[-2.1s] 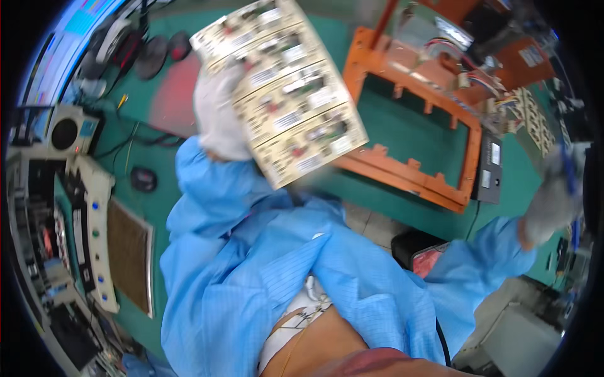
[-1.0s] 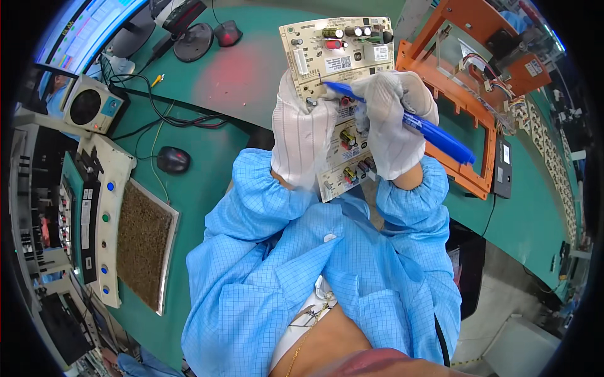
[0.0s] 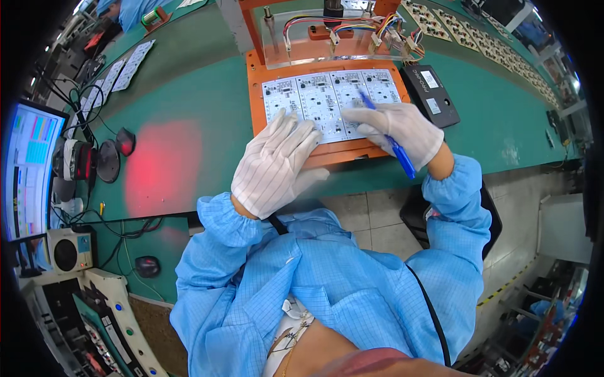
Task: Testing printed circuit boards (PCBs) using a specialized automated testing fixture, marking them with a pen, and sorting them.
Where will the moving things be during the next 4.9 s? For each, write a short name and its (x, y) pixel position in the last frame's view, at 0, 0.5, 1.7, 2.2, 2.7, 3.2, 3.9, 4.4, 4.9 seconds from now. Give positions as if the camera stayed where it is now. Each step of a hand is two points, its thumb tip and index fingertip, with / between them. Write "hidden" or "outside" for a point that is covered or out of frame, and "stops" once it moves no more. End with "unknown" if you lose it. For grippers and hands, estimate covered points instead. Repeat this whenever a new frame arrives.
blue marker pen: (390, 139) outside (174, 14) (121, 81) (116, 297) (111, 259) (133, 305) stops
four-board PCB panel: (332, 106) (305, 112) stops
four-board PCB panel: (102, 349) (102, 349) outside (146, 345) (160, 342) stops
four-board PCB panel: hidden hidden (173, 10) (100, 33) (117, 340) (105, 352) stops
red-handled fixture clamp with clear press plate: (333, 9) outside outside outside hidden hidden hidden hidden hidden
left hand: (321, 173)/(315, 133) (166, 204)/(149, 182) (118, 375)/(111, 373) (159, 359)/(143, 348) (130, 369)/(123, 363) outside/(120, 376) (164, 375)/(154, 373) stops

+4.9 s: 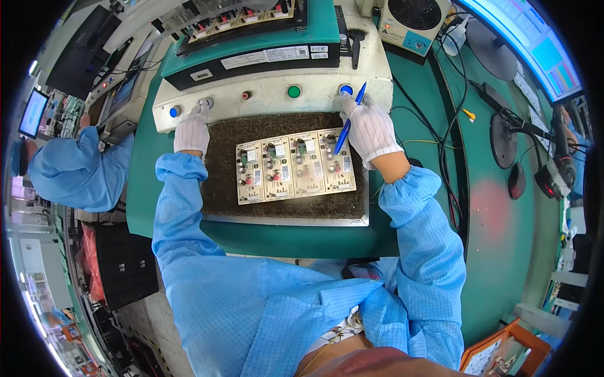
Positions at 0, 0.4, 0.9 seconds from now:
blue marker pen: (350, 120) (346, 117) (344, 152)
four-board PCB panel: (295, 166) (295, 166) (310, 160)
left hand: (198, 122)/(202, 102) (193, 119)/(199, 100) (207, 161)/(185, 146)
right hand: (349, 115)/(346, 104) (345, 112)/(347, 100) (342, 153)/(350, 147)

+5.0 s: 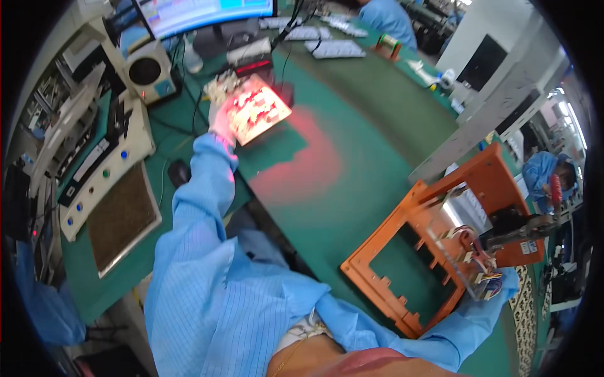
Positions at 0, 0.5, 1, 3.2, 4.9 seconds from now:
blue marker pen: hidden (509, 353) (289, 235) (481, 342) (392, 71)
four-board PCB panel: (248, 104) (257, 119) (274, 172) (412, 270) (412, 270)
left hand: (234, 99)/(247, 96) (247, 114)/(245, 100) (260, 176)/(265, 166) (367, 288)/(387, 277) (57, 156)/(59, 162)
right hand: (523, 253)/(528, 247) (532, 355)/(527, 331) (274, 210)/(271, 215) (494, 320)/(510, 309) (388, 67)/(394, 72)

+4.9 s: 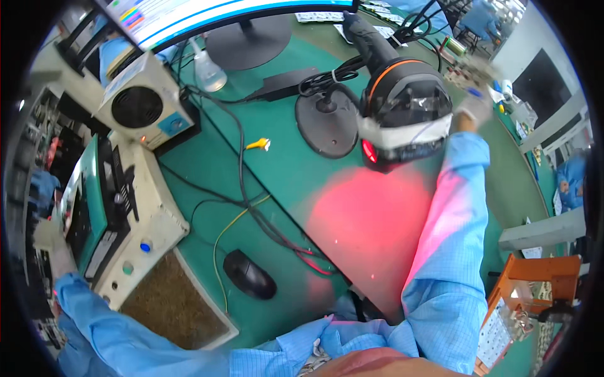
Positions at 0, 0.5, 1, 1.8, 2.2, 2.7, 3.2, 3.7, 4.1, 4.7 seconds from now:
blue marker pen: (475, 92) (554, 233) (187, 312) (255, 285) (165, 253) (172, 255) (172, 256) (163, 281) (158, 294) hidden
four-board PCB panel: (47, 236) (136, 292) (152, 316) (152, 316) (152, 316) (152, 316) (152, 316) (150, 319) (151, 333) (391, 300)
four-board PCB panel: (469, 71) (547, 96) (118, 265) (79, 207) (73, 224) stops
left hand: (56, 238)/(60, 239) (135, 312)/(128, 294) (95, 308)/(87, 287) (72, 242)/(64, 242) (109, 297)/(96, 286) (120, 307)/(109, 289) (120, 305)/(109, 289) (116, 310)/(103, 295) (134, 333)/(121, 327) (358, 263)/(356, 228)
right hand: (472, 88)/(475, 92) (579, 176)/(574, 145) (149, 303)/(144, 282) (216, 270)/(212, 236) (164, 249)/(150, 243) (169, 251)/(156, 244) (166, 250)/(153, 244) (163, 274)/(164, 269) (167, 293)/(162, 286) unknown

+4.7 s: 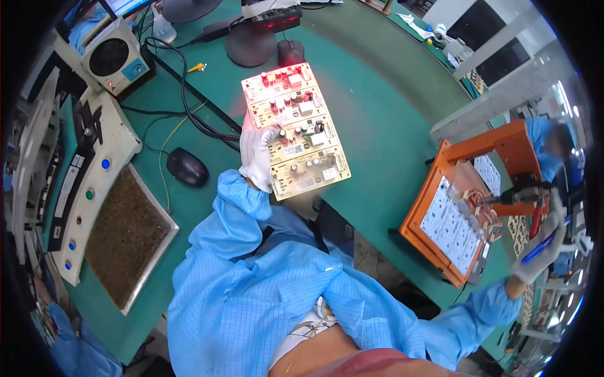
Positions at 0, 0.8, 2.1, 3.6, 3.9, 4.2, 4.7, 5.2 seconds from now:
blue marker pen: (539, 249) (524, 247) (556, 238) hidden (532, 281) (386, 253) (400, 231) (385, 241)
four-board PCB panel: (295, 130) (307, 142) (278, 97) (276, 92) (326, 128) (358, 159) (332, 159) (344, 156)
left hand: (275, 130)/(271, 103) (289, 137)/(286, 129) (254, 91)/(249, 75) (249, 87)/(243, 72) (301, 126)/(301, 113) (338, 162)/(339, 162) (319, 159)/(320, 135) (332, 154)/(328, 131)
right hand: (556, 223)/(560, 203) (531, 233)/(540, 227) (547, 193)/(552, 181) (527, 215)/(530, 212) (533, 277)/(533, 266) (371, 231)/(370, 235) (383, 203)/(380, 208) (367, 214)/(363, 219)

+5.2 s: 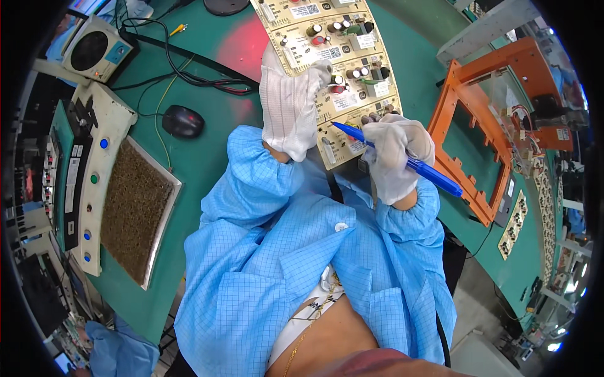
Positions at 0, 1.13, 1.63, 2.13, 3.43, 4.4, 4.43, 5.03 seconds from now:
blue marker pen: (400, 158) (501, 208) (473, 199) hidden (536, 281) (414, 134) (413, 133) (420, 137)
four-board PCB panel: (513, 225) (513, 225) (513, 225) hidden (540, 208) (279, 61) (281, 63) (293, 72)
four-board PCB panel: (335, 68) (444, 97) (474, 154) stops
red-handled fixture clamp with clear press plate: (545, 113) (545, 113) (545, 113) (531, 117) (541, 119) stops
left hand: (321, 67)/(311, 43) (403, 99)/(392, 44) (445, 182)/(467, 154) (423, 137)/(448, 121) (454, 116)/(455, 114) (269, 75)/(274, 44) (270, 77)/(274, 46) (279, 83)/(285, 61)
right hand: (374, 129)/(370, 135) (494, 156)/(489, 136) (463, 189)/(474, 170) unknown

